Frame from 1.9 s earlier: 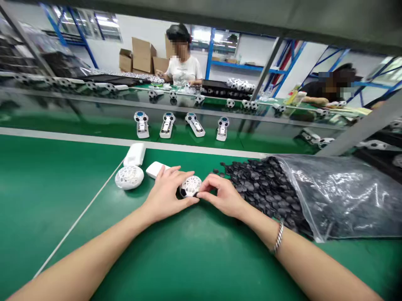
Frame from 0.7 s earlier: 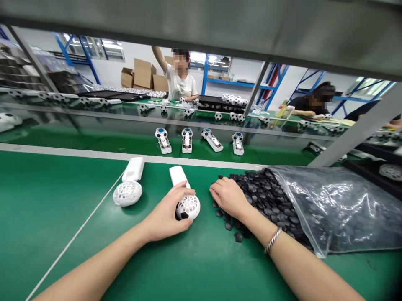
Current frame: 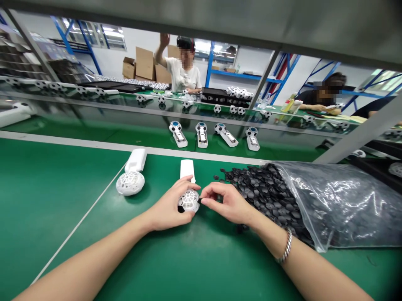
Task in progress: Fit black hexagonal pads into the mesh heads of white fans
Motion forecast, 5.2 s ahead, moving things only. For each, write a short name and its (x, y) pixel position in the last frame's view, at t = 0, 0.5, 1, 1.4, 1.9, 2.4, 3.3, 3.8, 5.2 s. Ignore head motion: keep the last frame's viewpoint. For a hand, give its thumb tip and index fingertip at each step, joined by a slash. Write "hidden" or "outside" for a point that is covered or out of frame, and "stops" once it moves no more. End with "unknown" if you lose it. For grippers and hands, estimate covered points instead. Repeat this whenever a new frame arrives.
white handheld fan with mesh head: (188, 187) (187, 187) (187, 187) (188, 187) (193, 189) (196, 191) (194, 186) (193, 185) (198, 138)
small black pad: (200, 201) (194, 208) (194, 208) (194, 207) (198, 208) (185, 209) (176, 201) (176, 201) hidden
left hand: (188, 212)/(200, 190) (192, 212)/(200, 186) (197, 213)/(201, 186) (194, 211)/(201, 186) (200, 214)/(203, 187) (191, 214)/(200, 190) (188, 202)/(194, 183) (188, 202)/(194, 182) (195, 151)/(194, 140)
right hand: (203, 200)/(202, 201) (197, 208)/(199, 209) (197, 206)/(201, 207) (197, 207)/(201, 206) (205, 184)/(204, 180) (219, 179)/(218, 179) (192, 199)/(192, 199) (192, 198)/(192, 196) (211, 182)/(211, 180)

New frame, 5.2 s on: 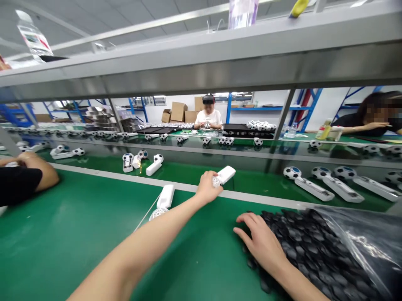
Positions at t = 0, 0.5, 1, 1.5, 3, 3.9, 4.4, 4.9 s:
white handheld fan with mesh head: (221, 178) (354, 207) stops
white handheld fan with mesh head: (163, 206) (163, 206) (175, 220) (209, 222) (204, 237) stops
left hand: (219, 189)/(218, 178) (177, 186)/(190, 183) (174, 224)/(187, 214) (223, 235)/(216, 213) (209, 241)/(213, 212) (223, 249)/(221, 222) (223, 248)/(221, 223) (209, 245)/(224, 224)
right hand: (238, 228)/(238, 225) (240, 231)/(239, 225) (256, 233)/(250, 235) (246, 230)/(246, 232) (241, 233)/(234, 229) (227, 248)/(229, 243) (225, 248)/(222, 224) (244, 261)/(244, 252)

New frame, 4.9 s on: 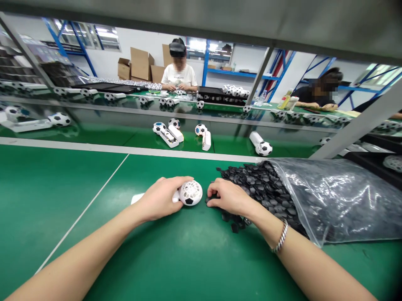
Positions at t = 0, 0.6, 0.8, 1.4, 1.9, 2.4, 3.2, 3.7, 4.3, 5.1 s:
white handheld fan with mesh head: (174, 196) (177, 189) (176, 189) (175, 188) (176, 187) (183, 187) (188, 186) (189, 185) (188, 184) (187, 182)
small black pad: (207, 200) (203, 192) (200, 196) (196, 201) (195, 200) (188, 206) (181, 204) (180, 203) (180, 204) hidden
left hand: (180, 200)/(194, 180) (174, 194)/(196, 182) (175, 194)/(196, 182) (198, 207)/(197, 183) (197, 204)/(196, 184) (190, 210)/(199, 186) (193, 207)/(202, 190) (192, 207)/(201, 188) (194, 209)/(200, 187) (197, 208)/(193, 183)
right hand: (210, 205)/(211, 199) (206, 194)/(207, 195) (204, 198)/(204, 199) (199, 202)/(195, 200) (197, 203)/(196, 179) (218, 181)/(219, 176) (208, 187)/(201, 183) (201, 197)/(196, 197) (195, 205)/(197, 197) (214, 180)/(213, 175)

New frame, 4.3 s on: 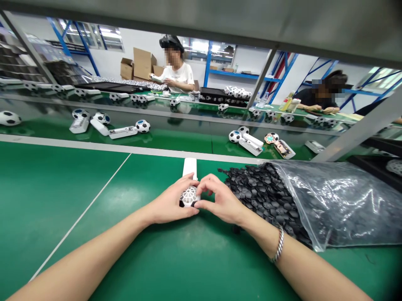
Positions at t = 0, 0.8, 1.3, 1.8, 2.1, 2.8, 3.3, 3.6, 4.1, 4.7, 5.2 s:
small black pad: (194, 203) (193, 201) (180, 194) (176, 193) stops
small black pad: hidden hidden hidden hidden (198, 189) (188, 196) stops
left hand: (195, 210)/(202, 188) (198, 208)/(194, 184) (192, 196)/(190, 177) (184, 195)/(190, 177) (183, 197)/(191, 178) (184, 199)/(194, 180) (188, 197)/(193, 181) (186, 197)/(193, 181) (187, 200)/(194, 183) (187, 198)/(192, 182) (189, 201)/(193, 182)
right hand: (197, 205)/(199, 197) (215, 180)/(214, 176) (211, 185)/(208, 184) (213, 185)/(206, 183) (202, 193)/(197, 191) (193, 196)/(188, 197) (193, 195)/(190, 194) (192, 195)/(191, 195) (193, 197)/(194, 199) (193, 207)/(193, 205) (194, 206)/(193, 206)

